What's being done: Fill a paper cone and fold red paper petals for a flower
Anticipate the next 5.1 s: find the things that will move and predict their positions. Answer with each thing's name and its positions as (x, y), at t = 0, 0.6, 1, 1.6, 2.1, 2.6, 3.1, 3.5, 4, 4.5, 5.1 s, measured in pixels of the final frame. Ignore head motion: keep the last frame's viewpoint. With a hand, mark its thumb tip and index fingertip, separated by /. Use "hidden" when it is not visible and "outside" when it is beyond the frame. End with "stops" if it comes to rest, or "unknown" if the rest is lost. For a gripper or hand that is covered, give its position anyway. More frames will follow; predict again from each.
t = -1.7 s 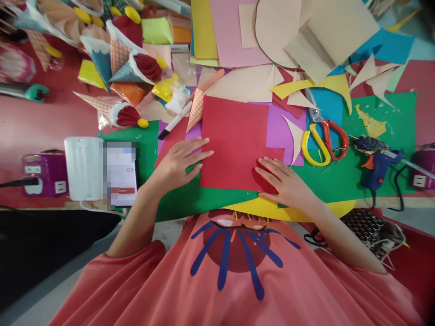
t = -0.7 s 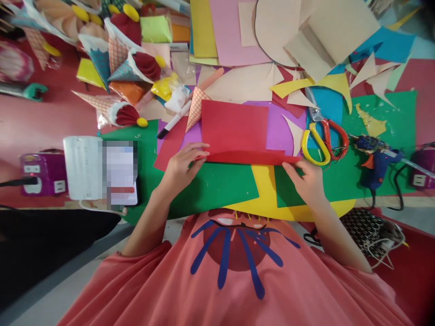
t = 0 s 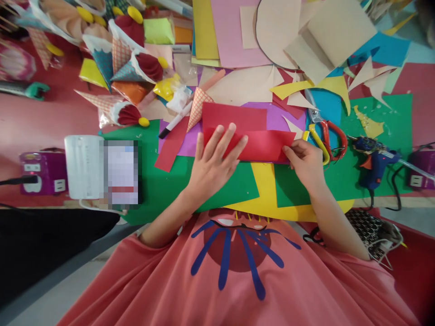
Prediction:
left hand: (235, 159)/(241, 136) (242, 166)/(245, 144) (244, 165)/(242, 141) (240, 168)/(244, 145) (238, 160)/(243, 143) (239, 159)/(241, 140) stops
right hand: (282, 147)/(288, 154) (262, 169)/(254, 152) (251, 170)/(241, 154) (252, 178)/(242, 161) (252, 162)/(245, 146) (252, 145)/(244, 130) (252, 144)/(245, 128) (252, 143)/(244, 128) (253, 145)/(244, 133) (251, 173)/(239, 161) (268, 177)/(259, 161)

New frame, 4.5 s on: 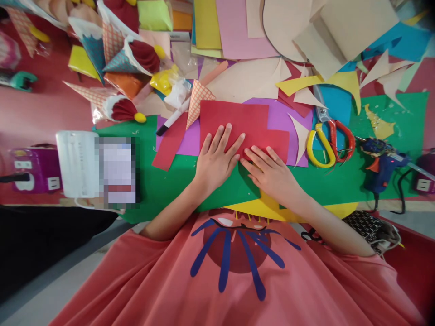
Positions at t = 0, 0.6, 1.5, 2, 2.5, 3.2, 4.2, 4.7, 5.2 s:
red paper sheet: (239, 131) (240, 132) (238, 132) (238, 132) (239, 133) (239, 133) (244, 129) (235, 107) (227, 91)
left hand: (239, 154)/(243, 135) (239, 155)/(243, 135) (247, 183)/(252, 161) (214, 180)/(218, 157) (202, 179)/(205, 156) (201, 176)/(204, 157) (238, 159)/(240, 147) (218, 136)/(225, 132) (219, 117)/(225, 119)
right hand: (252, 173)/(240, 160) (271, 178)/(262, 161) (271, 183)/(270, 163) (271, 185)/(271, 165) (276, 187)/(274, 168) (284, 174)/(283, 153) (254, 193)/(240, 181) (276, 171)/(270, 149) (320, 142)/(332, 116)

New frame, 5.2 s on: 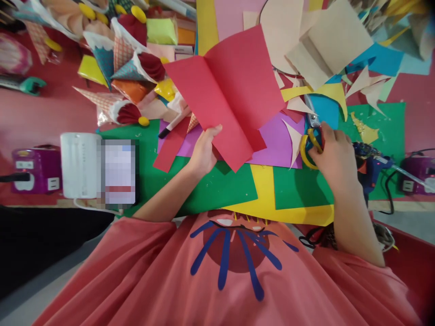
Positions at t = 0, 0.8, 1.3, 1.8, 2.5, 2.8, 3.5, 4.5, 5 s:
red paper sheet: (226, 98) (211, 97) (196, 89) (195, 89) (207, 94) (207, 93) (207, 92) (202, 85) (210, 94)
scissors with red and yellow handles: (315, 129) (321, 152) (311, 167) (301, 182) (291, 180) (290, 180) (288, 181) (280, 180) (281, 182)
left hand: (218, 122)/(223, 123) (207, 121)/(212, 118) (196, 120)/(202, 112) (193, 120)/(197, 110) (196, 124)/(206, 117) (196, 123)/(202, 114) (197, 125)/(204, 114) (194, 124)/(201, 109) (199, 126)/(205, 114)
right hand: (312, 146)/(322, 122) (319, 153)/(298, 144) unknown

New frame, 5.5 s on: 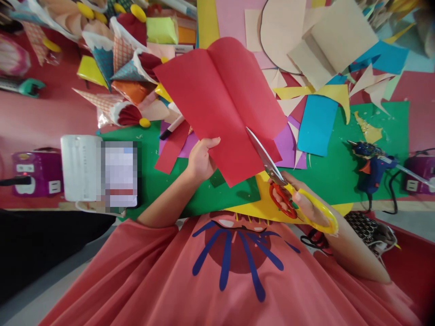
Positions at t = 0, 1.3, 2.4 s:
left hand: (217, 138)/(220, 135) (210, 126)/(211, 123) (226, 134)/(213, 121)

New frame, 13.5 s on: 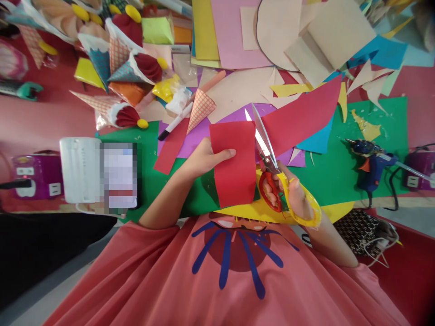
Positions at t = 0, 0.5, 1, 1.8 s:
scissors with red and yellow handles: hidden (276, 174) (284, 151) (297, 119)

